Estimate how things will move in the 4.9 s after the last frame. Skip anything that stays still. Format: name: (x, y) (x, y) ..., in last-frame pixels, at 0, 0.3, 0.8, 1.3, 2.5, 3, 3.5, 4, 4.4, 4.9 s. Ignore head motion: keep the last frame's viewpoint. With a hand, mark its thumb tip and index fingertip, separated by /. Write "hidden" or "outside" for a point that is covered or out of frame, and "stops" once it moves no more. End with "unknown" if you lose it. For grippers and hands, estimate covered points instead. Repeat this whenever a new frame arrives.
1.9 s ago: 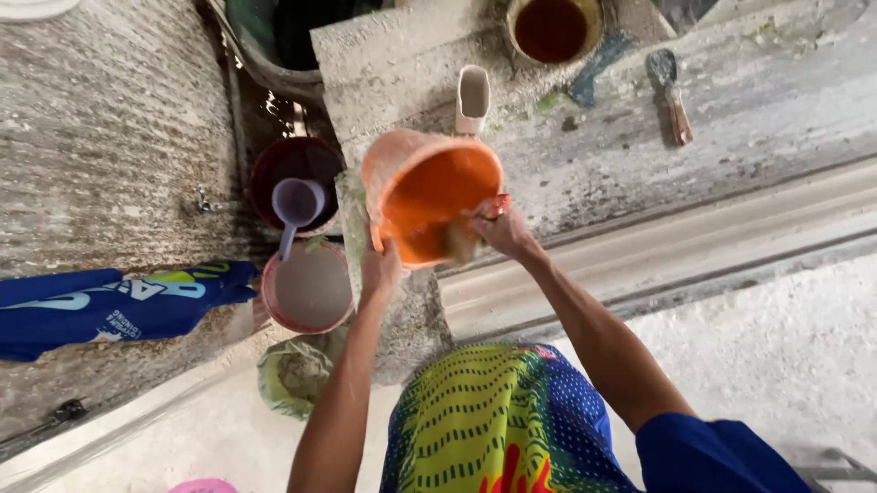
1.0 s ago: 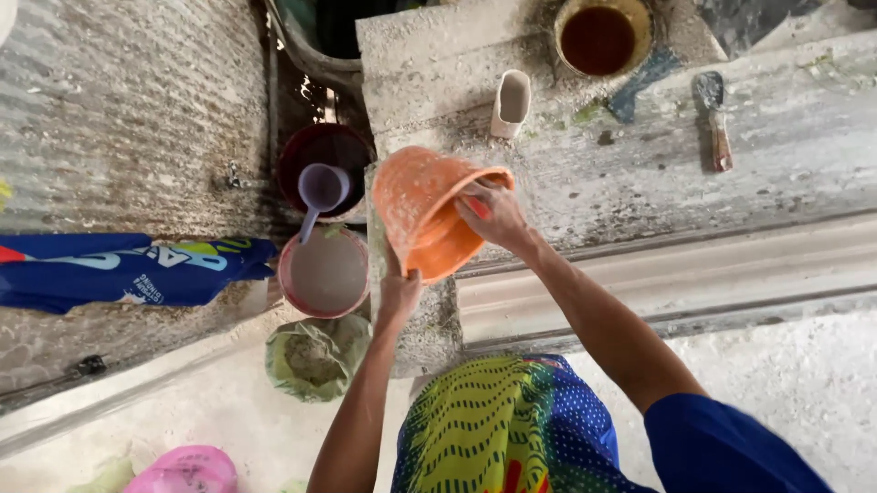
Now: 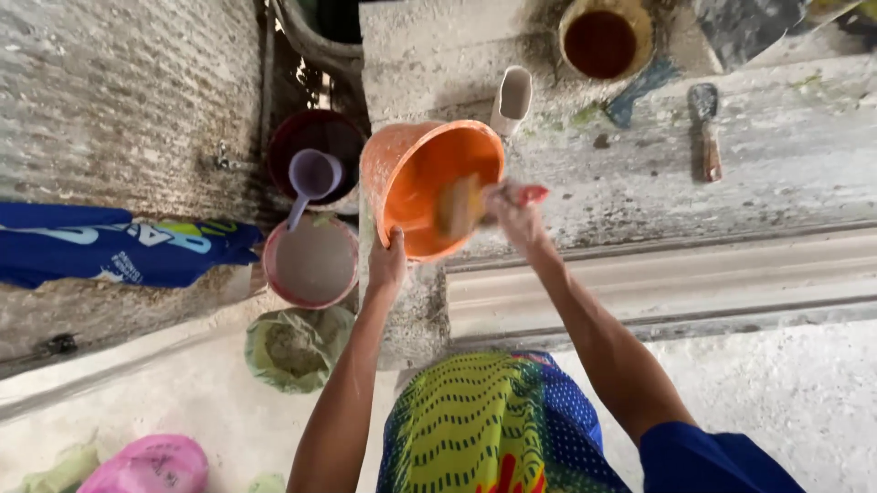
orange plastic bucket: (430, 188) (434, 186) (432, 211) (424, 221) (412, 219) (406, 203) (421, 202) (406, 218) (405, 212) (410, 196)
wide paintbrush with red-tipped handle: (480, 203) (491, 191) (453, 231) (448, 252) (450, 237) (453, 218) (465, 215) (439, 240) (432, 254) (480, 206)
left hand: (407, 221)/(396, 221) (423, 228)/(398, 229) (409, 263)/(386, 232) (404, 267)/(387, 253) (395, 269)/(361, 236) (382, 254)/(355, 239) (425, 259)/(380, 237) (392, 255)/(355, 229) (389, 258)/(357, 243) (389, 241)/(373, 242)
right hand: (485, 201)/(484, 198) (483, 203)/(482, 198) (445, 215)/(448, 225) (453, 230)/(458, 235) (437, 226)/(435, 219) (450, 216)/(450, 212) (470, 229)/(466, 220) (429, 234)/(436, 228) (433, 247)/(432, 244) (473, 218)/(472, 211)

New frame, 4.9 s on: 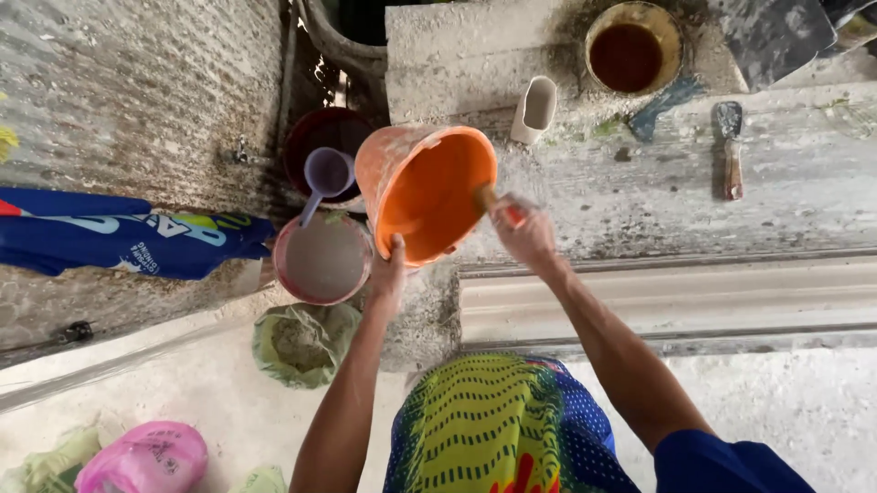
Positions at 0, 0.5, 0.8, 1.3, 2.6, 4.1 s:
orange plastic bucket: (426, 192) (422, 212) (401, 221) (397, 191) (405, 145) (257, 280)
wide paintbrush with red-tipped handle: (497, 205) (461, 196) (470, 202) (485, 223) (648, 20) hidden
left hand: (403, 237)/(385, 236) (404, 252)/(370, 227) (390, 273)/(352, 249) (368, 232)/(357, 234) (390, 196)/(398, 196) (238, 336)/(236, 329)
right hand: (488, 217)/(488, 210) (428, 213)/(431, 204) (445, 210)/(449, 203) (478, 227)/(480, 218) (660, 116)/(654, 119) (478, 289)/(513, 268)

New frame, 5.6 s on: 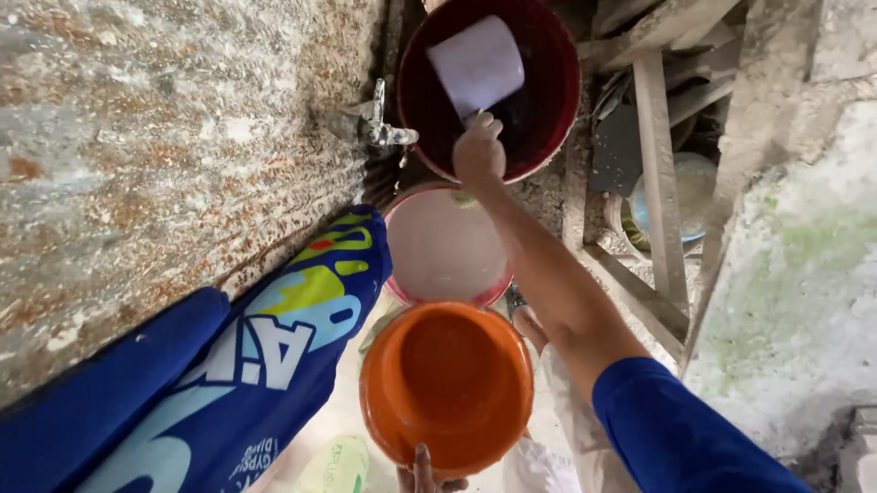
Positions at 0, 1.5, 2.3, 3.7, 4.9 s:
orange plastic bucket: (447, 389) (449, 278) (448, 288) (448, 299) (447, 315)
lavender plastic water dipper: (477, 71) (489, 196) (482, 266) (503, 241) (486, 61)
left hand: (426, 447)/(410, 424) (426, 334)/(407, 320) (437, 340)/(421, 328) (428, 356)/(418, 343) (424, 372)/(427, 374)
right hand: (470, 131)/(483, 124) (537, 228)/(559, 208) (529, 295)/(531, 278) (543, 294)/(561, 272) (449, 275)/(464, 256)

